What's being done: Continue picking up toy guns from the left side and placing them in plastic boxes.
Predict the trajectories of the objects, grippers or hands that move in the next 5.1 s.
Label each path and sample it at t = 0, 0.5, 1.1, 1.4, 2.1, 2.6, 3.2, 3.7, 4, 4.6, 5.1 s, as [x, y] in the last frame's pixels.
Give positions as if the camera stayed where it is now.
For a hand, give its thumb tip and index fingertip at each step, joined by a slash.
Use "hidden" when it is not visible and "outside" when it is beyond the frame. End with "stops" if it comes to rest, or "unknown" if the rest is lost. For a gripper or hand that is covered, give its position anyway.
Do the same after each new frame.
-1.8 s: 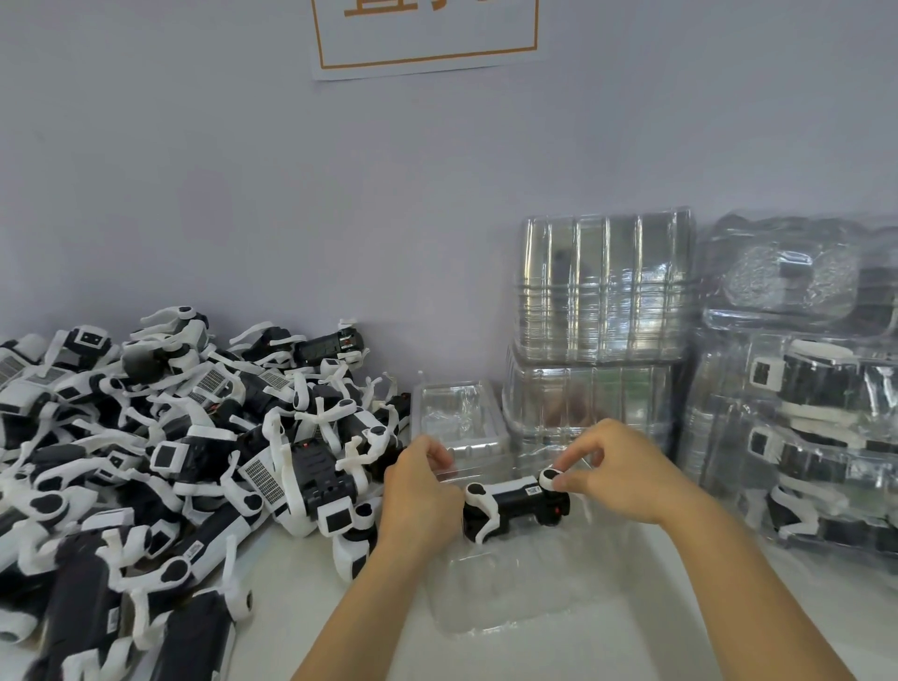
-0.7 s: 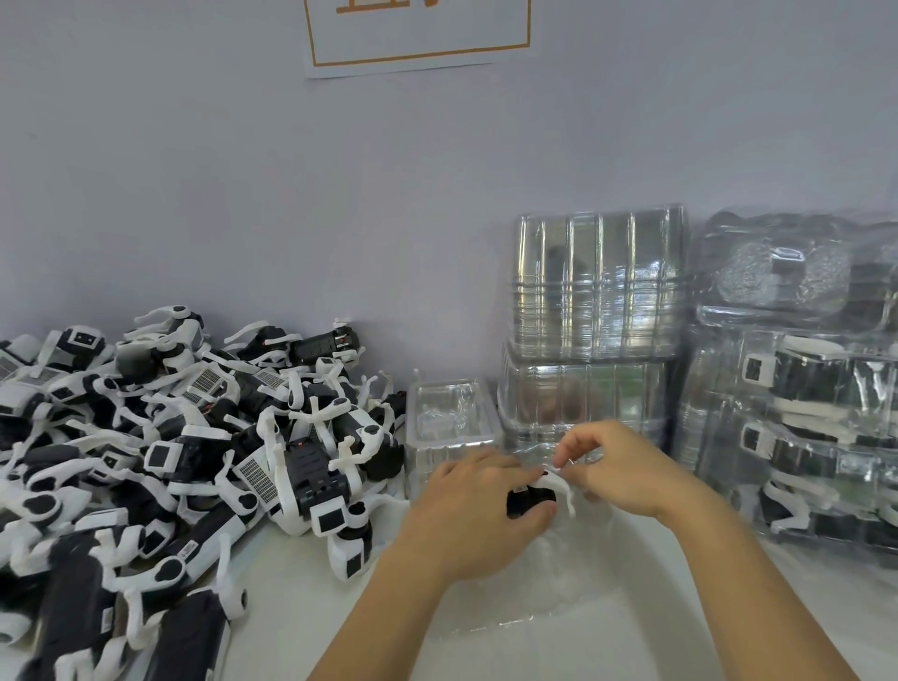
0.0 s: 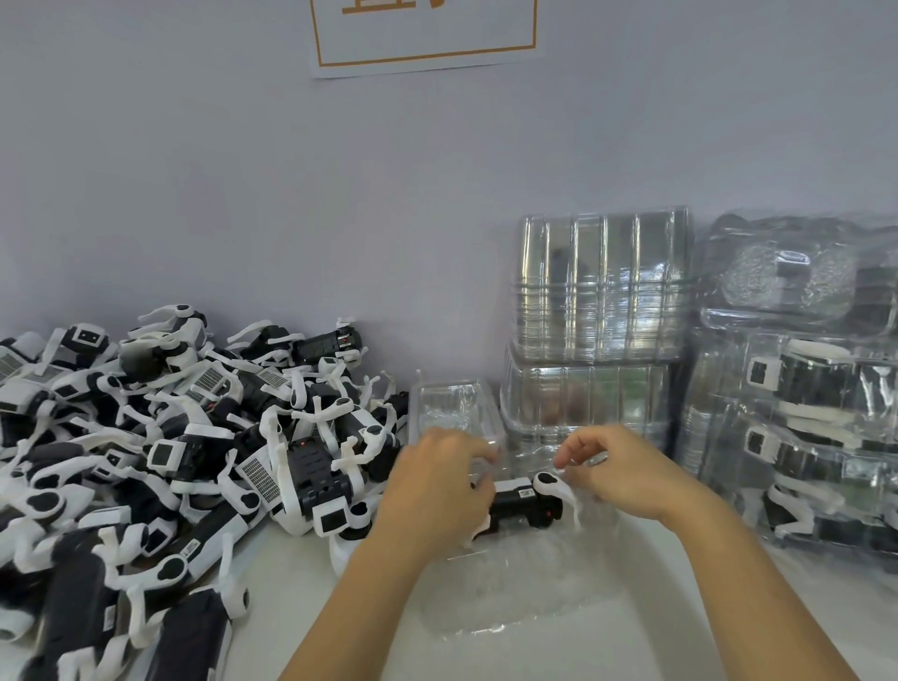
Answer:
black and white plastic toy: [516, 506] [516, 507] [513, 505] [512, 507] [511, 510] [513, 510] [476, 523] [502, 518] [512, 513] [511, 512] [501, 519]
left hand: [488, 464]/[502, 448] [501, 488]/[490, 498] [498, 479]/[494, 488] [489, 469]/[495, 479] [480, 480]/[494, 480] [467, 477]/[482, 488] [424, 494]/[463, 461] [424, 490]/[467, 458] stops
right hand: [562, 466]/[553, 468] [553, 466]/[548, 469] [527, 481]/[537, 477] [528, 476]/[538, 470] [529, 485]/[521, 477] [532, 480]/[524, 476] [455, 498]/[447, 482] [477, 471]/[468, 478] [539, 476]/[531, 475] [532, 499]/[532, 482] [486, 479]/[500, 517]

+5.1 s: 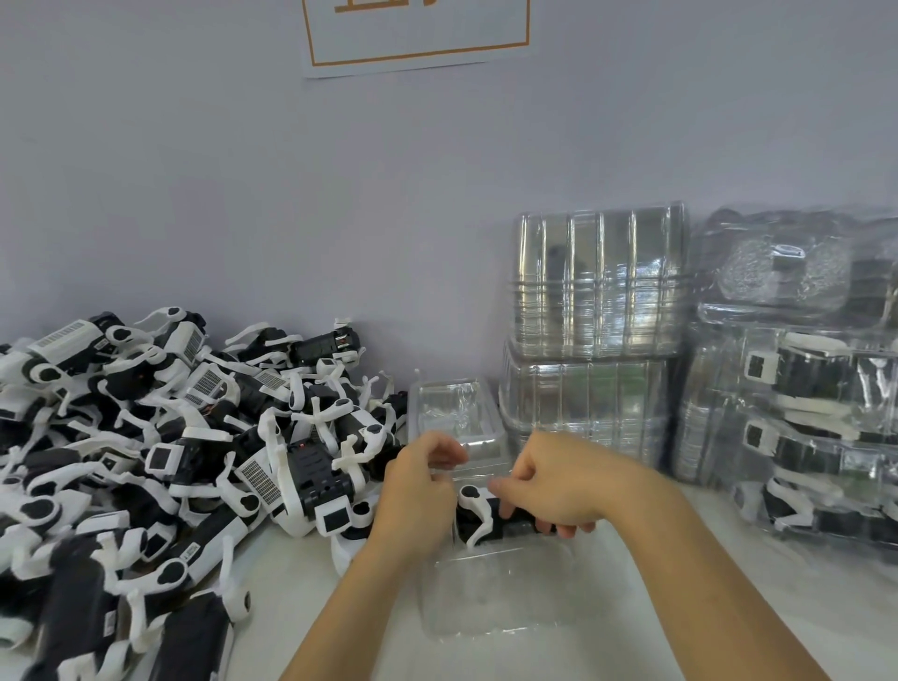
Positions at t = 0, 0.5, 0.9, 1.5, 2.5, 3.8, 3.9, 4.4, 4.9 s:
black and white plastic toy: [502, 517] [495, 519] [493, 522] [502, 519] [496, 523] [521, 521] [524, 522] [535, 524] [538, 515]
clear plastic blister tray: [514, 556] [512, 557] [511, 561] [519, 560] [516, 561] [520, 560] [523, 563] [536, 566] [540, 553]
left hand: [426, 485]/[465, 456] [429, 480]/[465, 457] [426, 481]/[467, 460] [430, 473]/[469, 462] [427, 477]/[467, 461] [460, 491]/[438, 468] [462, 493]/[437, 486] [452, 507]/[436, 494] [484, 503]/[450, 480]
right hand: [486, 477]/[501, 515] [475, 490]/[486, 523] [481, 512]/[501, 546] [501, 501]/[501, 531] [493, 505]/[517, 538] [575, 484]/[585, 490] [592, 493]/[593, 500] [607, 497]/[598, 498] [618, 490]/[611, 502]

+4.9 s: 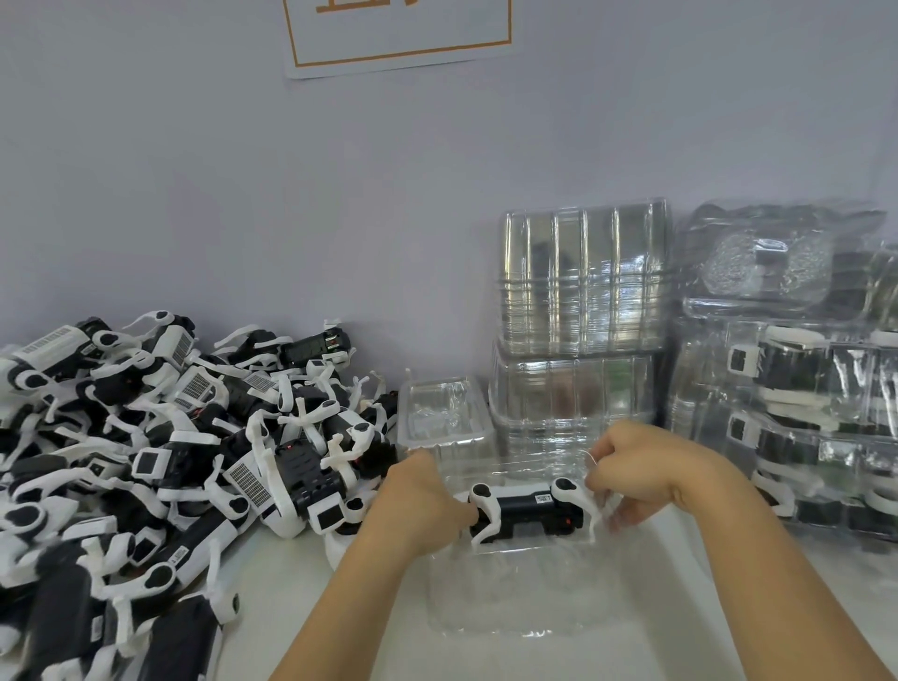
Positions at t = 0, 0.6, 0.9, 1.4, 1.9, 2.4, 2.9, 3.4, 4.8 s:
black and white plastic toy: [526, 511] [529, 507] [528, 503] [528, 508] [532, 509] [535, 509] [529, 468] [533, 469] [480, 340]
clear plastic blister tray: [528, 549] [530, 543] [530, 541] [529, 545] [533, 541] [537, 545] [531, 506] [540, 500] [509, 361]
left hand: [472, 501]/[438, 479] [478, 486]/[457, 435] [477, 491]/[451, 438] [482, 486]/[444, 479] [446, 478]/[441, 493] [449, 478]/[431, 505] [436, 437]/[435, 476] [534, 570]/[531, 441] [504, 421]/[475, 339]
right hand: [605, 485]/[599, 497] [609, 477]/[599, 488] [605, 476]/[594, 469] [604, 480]/[590, 478] [610, 485]/[598, 480] [608, 483]/[599, 479] [596, 441]/[589, 424] [593, 437]/[586, 419] [595, 292]/[571, 272]

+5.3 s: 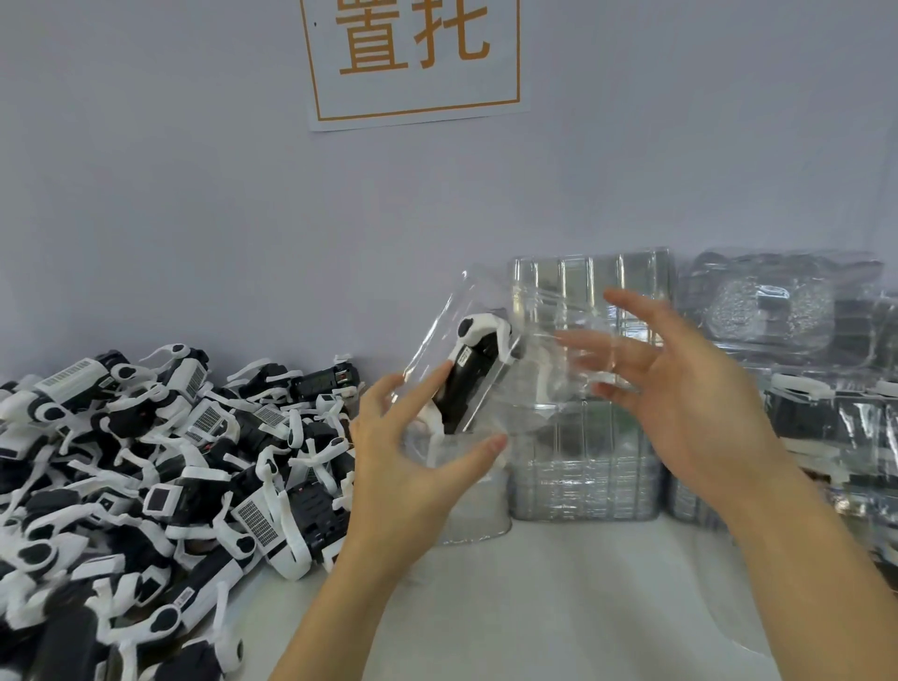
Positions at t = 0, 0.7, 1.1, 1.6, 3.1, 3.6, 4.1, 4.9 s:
black and white plastic toy: [470, 374] [494, 395] [462, 376] [421, 378] [488, 399] [465, 398] [519, 437] [530, 431]
clear plastic blister tray: [505, 368] [517, 403] [469, 374] [412, 386] [462, 405] [455, 412] [533, 462] [538, 463]
left hand: [516, 452]/[461, 363] [512, 463]/[477, 381] [470, 425]/[438, 367] [370, 391]/[450, 403] [439, 418]/[473, 410] [446, 407]/[457, 392] [547, 506]/[491, 390] [519, 531]/[441, 368]
right hand: [651, 301]/[601, 291] [643, 298]/[577, 265] [634, 303]/[576, 281] [457, 430]/[447, 402] [504, 358]/[504, 333] [587, 314]/[574, 293] [578, 353]/[564, 357] [585, 392]/[577, 372]

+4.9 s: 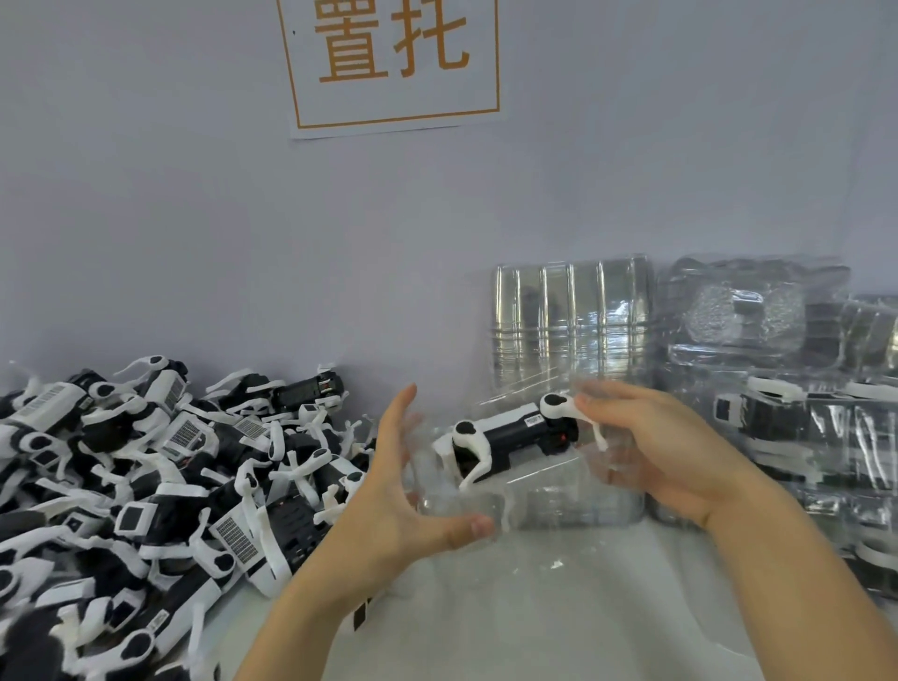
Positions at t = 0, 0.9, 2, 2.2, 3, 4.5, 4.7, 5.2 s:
black and white plastic toy: [514, 438] [559, 293] [846, 363] [815, 351] stops
clear plastic blister tray: [522, 470] [589, 315] [866, 379] [806, 357] stops
stack of small clear plastic covers: [452, 506] [452, 506] [452, 506] [452, 506] [452, 506] [444, 488] [438, 470] [435, 461]
left hand: [502, 542]/[422, 378] [591, 290]/[556, 246] [885, 295]/[772, 266] [705, 298]/[671, 276] [568, 290]/[549, 261] [452, 495]/[451, 476] [450, 481]/[441, 463] [408, 414]/[406, 425]
right hand: [567, 398]/[559, 379] [606, 382]/[587, 379] [563, 445]/[549, 447] [561, 447]/[545, 434] [556, 453]/[539, 438] [480, 512]/[472, 535] [473, 494]/[455, 500] [459, 446]/[441, 446]

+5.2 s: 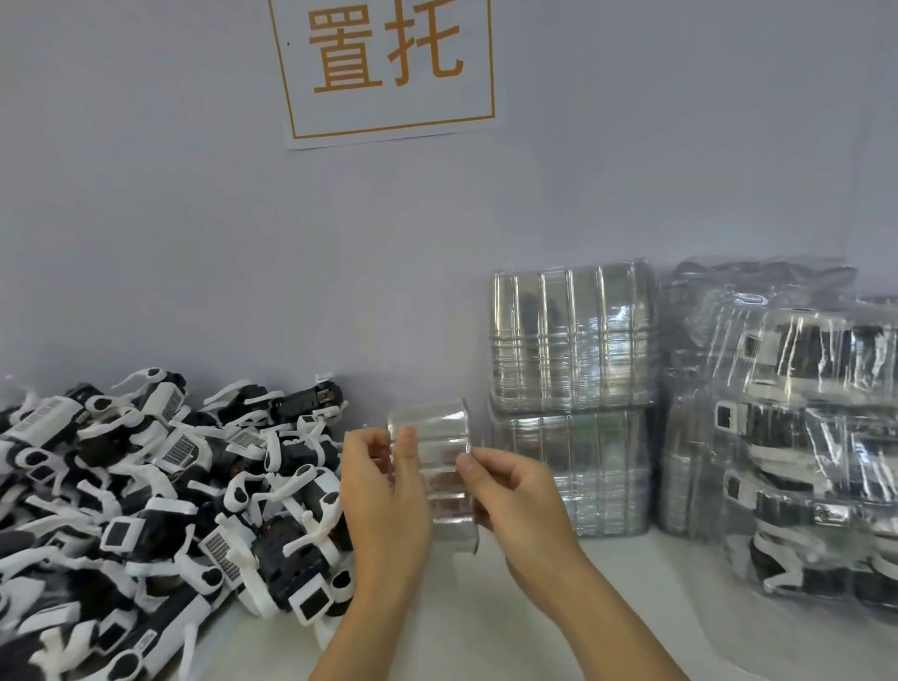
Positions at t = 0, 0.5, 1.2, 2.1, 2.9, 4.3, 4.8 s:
stack of small clear plastic covers: [432, 475] [440, 491] [442, 499] [442, 497] [441, 490] [437, 488] [434, 489]
left hand: [405, 425]/[403, 436] [415, 429]/[409, 448] [424, 432]/[418, 488] [417, 431]/[413, 495] [449, 444]/[456, 450] [437, 449]/[445, 456] [437, 446]/[444, 451]
right hand: [457, 457]/[439, 457] [474, 474]/[448, 481] [482, 482]/[477, 498] [487, 472]/[475, 489] [486, 467]/[476, 480] [483, 468]/[452, 472] [478, 468]/[446, 468]

